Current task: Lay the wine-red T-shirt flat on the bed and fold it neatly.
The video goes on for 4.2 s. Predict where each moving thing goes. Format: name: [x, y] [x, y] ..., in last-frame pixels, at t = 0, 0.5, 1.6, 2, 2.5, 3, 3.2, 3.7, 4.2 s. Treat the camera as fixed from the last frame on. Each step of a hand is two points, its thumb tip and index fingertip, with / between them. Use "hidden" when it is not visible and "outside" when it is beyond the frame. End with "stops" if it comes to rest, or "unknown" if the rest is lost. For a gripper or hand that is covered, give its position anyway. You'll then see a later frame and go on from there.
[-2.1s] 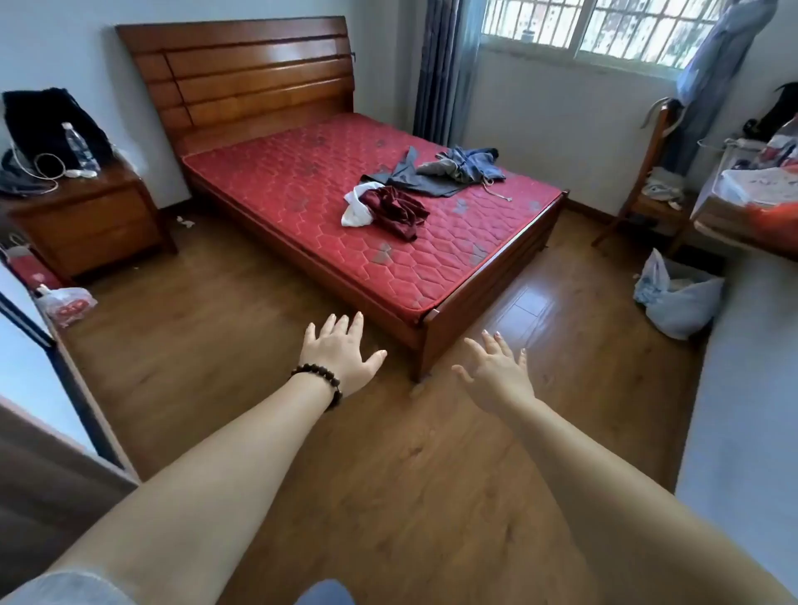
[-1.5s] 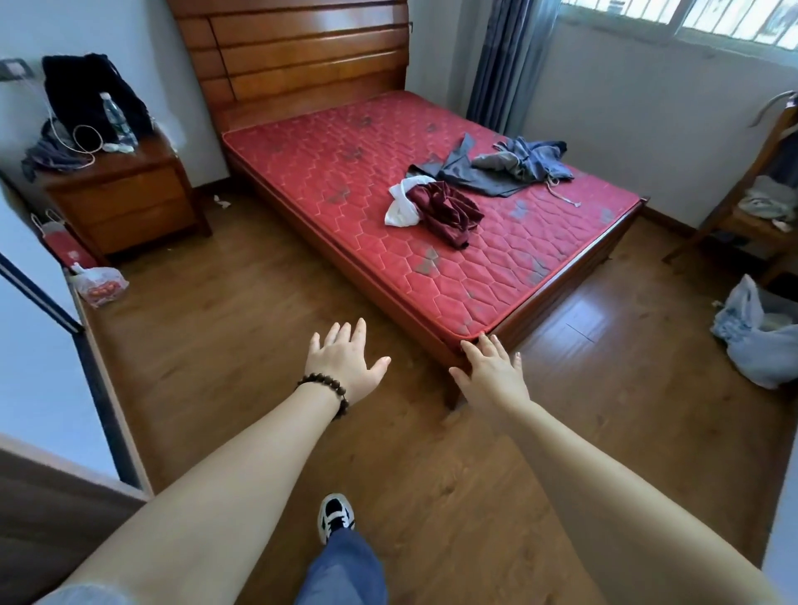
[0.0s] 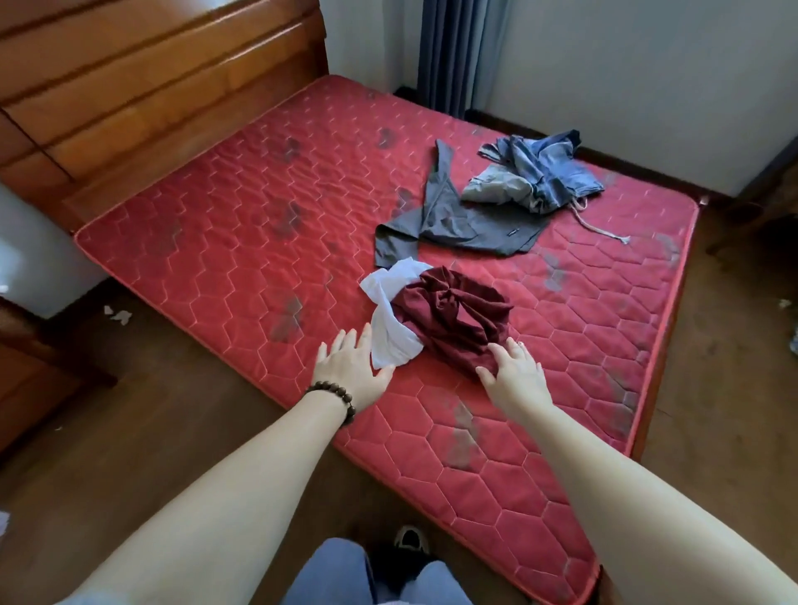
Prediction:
wine-red T-shirt: [451, 314] [451, 314] [451, 314] [452, 310] [472, 246] [487, 175] [491, 146] [486, 142] [498, 107]
left hand: [390, 359]/[364, 319] [387, 298]/[378, 267] [459, 326]/[465, 296] [448, 315]/[447, 318] [469, 175]/[469, 181] [491, 19]/[495, 19] [536, 2]/outside outside/[537, 1] outside/[500, 10]
right hand: [480, 366]/[491, 341] [462, 328]/[480, 315] [483, 356]/[507, 347] [492, 354]/[495, 354] [528, 222]/[531, 218] [579, 14]/[574, 14] outside outside outside

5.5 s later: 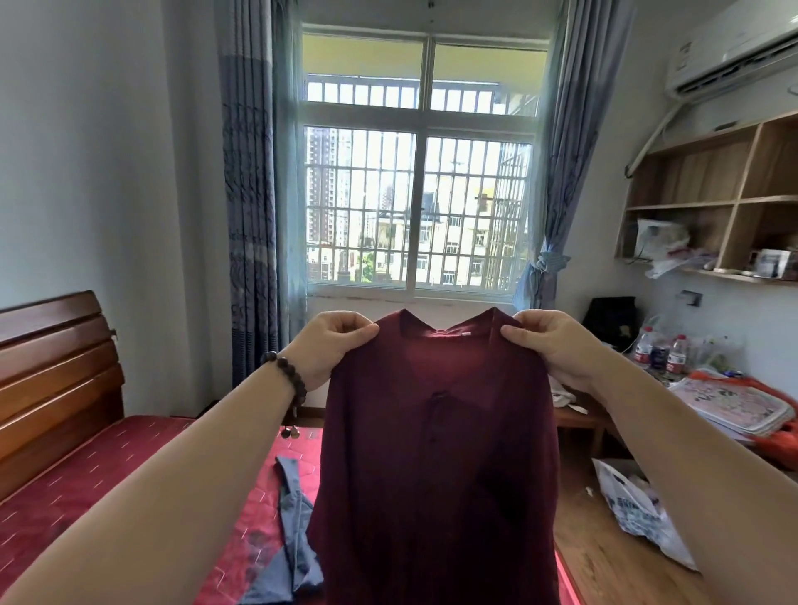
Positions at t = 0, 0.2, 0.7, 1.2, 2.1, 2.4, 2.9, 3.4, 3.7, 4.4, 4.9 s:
wine-red T-shirt: [436, 462] [432, 460] [426, 464] [415, 453] [447, 457] [446, 480] [469, 592] outside hidden outside outside
left hand: [378, 331]/[377, 338] [394, 352]/[388, 350] [433, 335]/[429, 350] [436, 339]/[446, 334] [425, 393]/[418, 403] [413, 431]/[402, 443] [408, 523]/[396, 523] outside unknown
right hand: [500, 333]/[496, 333] [488, 331]/[497, 337] [431, 333]/[437, 340] [449, 338]/[451, 324] [450, 329]/[454, 317] [481, 347]/[484, 333] [530, 415]/[534, 396] outside outside outside outside

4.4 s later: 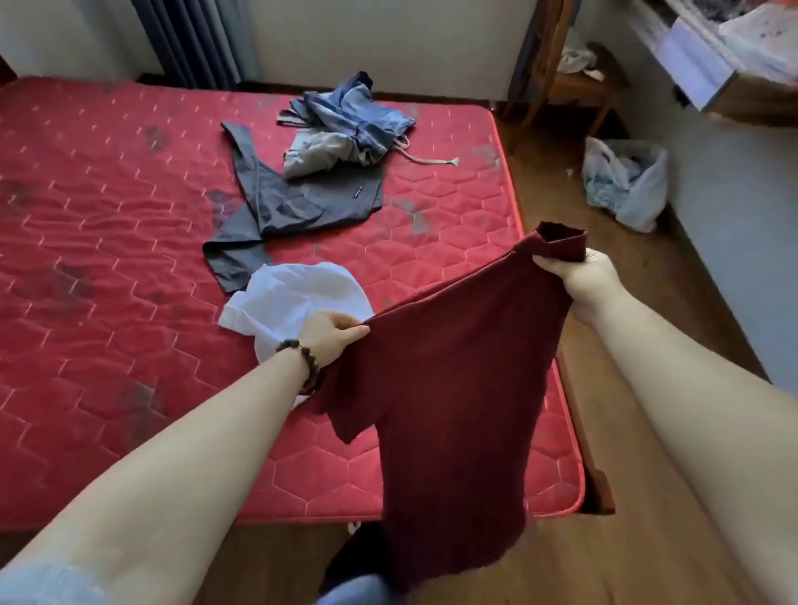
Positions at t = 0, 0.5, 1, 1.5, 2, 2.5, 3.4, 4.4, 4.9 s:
wine-red T-shirt: [455, 405] [440, 384] [428, 364] [426, 353] [426, 356] [441, 336] [443, 340] [435, 354] [431, 359]
left hand: [366, 330]/[367, 334] [378, 286]/[382, 287] [373, 279]/[374, 279] [391, 266]/[386, 260] [414, 287]/[405, 270] [361, 293]/[357, 292] [367, 308]/[361, 300] [391, 315]/[389, 297] [414, 291]/[406, 277]
right hand: [528, 264]/[533, 253] [478, 248]/[481, 244] [460, 252]/[464, 248] [453, 252]/[465, 238] [430, 276]/[433, 259] [371, 307]/[370, 288] [376, 304]/[371, 289] [398, 320]/[395, 301] [427, 297]/[428, 277]

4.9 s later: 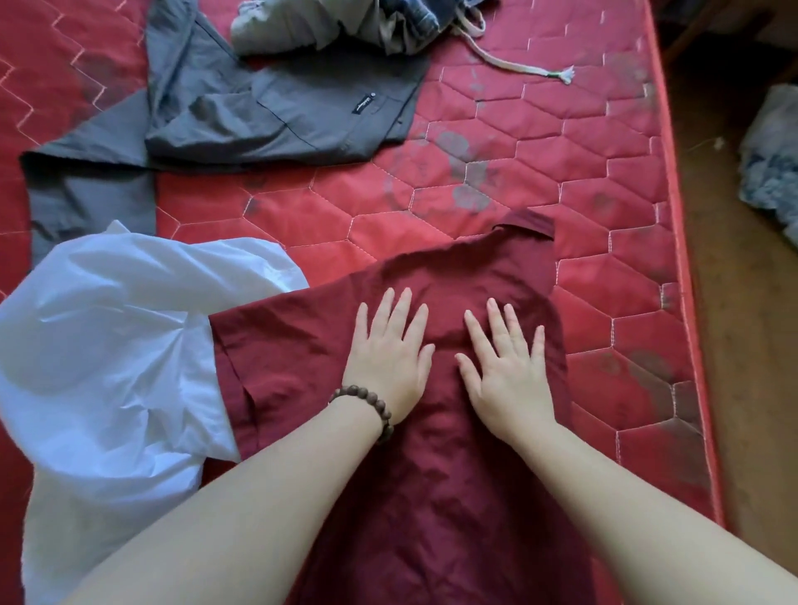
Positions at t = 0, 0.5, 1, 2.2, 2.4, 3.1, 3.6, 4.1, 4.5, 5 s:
wine-red T-shirt: [443, 424] [457, 413] [442, 412] [440, 457] [434, 469] [445, 471] [445, 471] [467, 427] [461, 440] [478, 454]
left hand: [431, 342]/[421, 302] [446, 347]/[427, 294] [444, 477]/[444, 422] outside outside outside [253, 452]/[215, 389] [294, 420]/[273, 374] [307, 408]/[256, 351] [409, 465]/[410, 405]
right hand: [458, 356]/[469, 311] [494, 278]/[513, 245] [454, 464]/[470, 414] outside outside outside [278, 388]/[272, 333] [283, 339]/[275, 329] [337, 307]/[308, 308] [476, 318]/[430, 320]

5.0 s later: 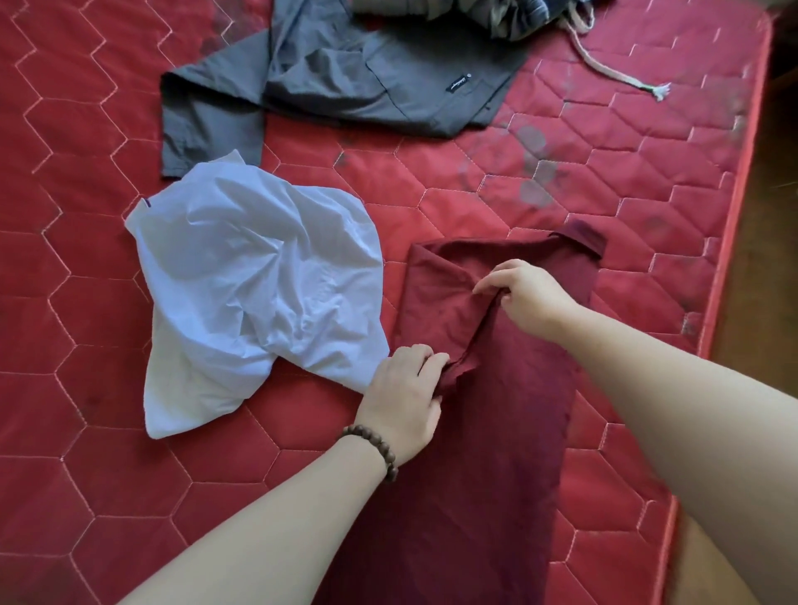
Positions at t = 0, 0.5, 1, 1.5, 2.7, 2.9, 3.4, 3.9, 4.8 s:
wine-red T-shirt: [480, 418] [468, 418] [465, 410] [454, 410] [448, 425] [448, 432] [447, 434] [438, 451] [458, 417]
left hand: [435, 400]/[445, 355] [398, 397]/[428, 353] [440, 367]/[453, 331] [454, 381]/[462, 337] outside outside outside outside [326, 539]/[327, 543]
right hand: [515, 300]/[475, 293] [445, 345]/[444, 300] [445, 375]/[461, 324] [462, 373]/[479, 330] outside outside outside outside outside

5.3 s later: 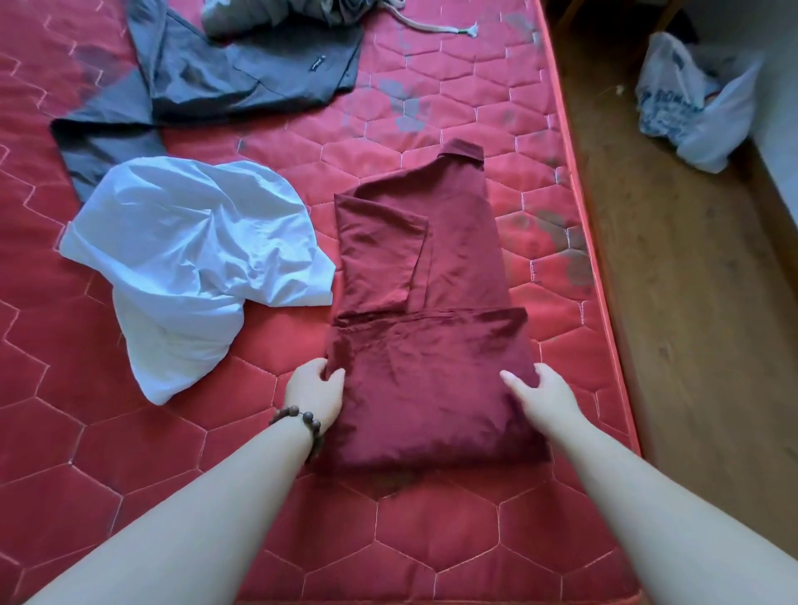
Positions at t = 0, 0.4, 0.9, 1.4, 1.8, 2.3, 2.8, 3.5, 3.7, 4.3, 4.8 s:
wine-red T-shirt: [430, 324] [429, 318] [427, 312] [430, 309] [427, 309] [426, 308] [433, 318] [427, 270] [422, 273] [416, 268] [416, 279]
left hand: [339, 364]/[331, 382] [346, 336]/[341, 344] [424, 369]/[424, 331] [366, 372]/[357, 332] [387, 462]/[395, 400] [323, 436]/[365, 398] [324, 399]/[332, 404] [337, 202]/[340, 220] [338, 209]/[339, 223] [330, 213]/[314, 211] [403, 272]/[398, 243]
right hand: [502, 372]/[511, 376] [506, 354]/[514, 357] [432, 365]/[431, 328] [500, 365]/[511, 328] [452, 444]/[445, 398] [519, 432]/[495, 410] [561, 428]/[548, 420] [494, 217]/[494, 221] [489, 219]/[493, 219] [481, 205]/[493, 206] [416, 266]/[416, 240]

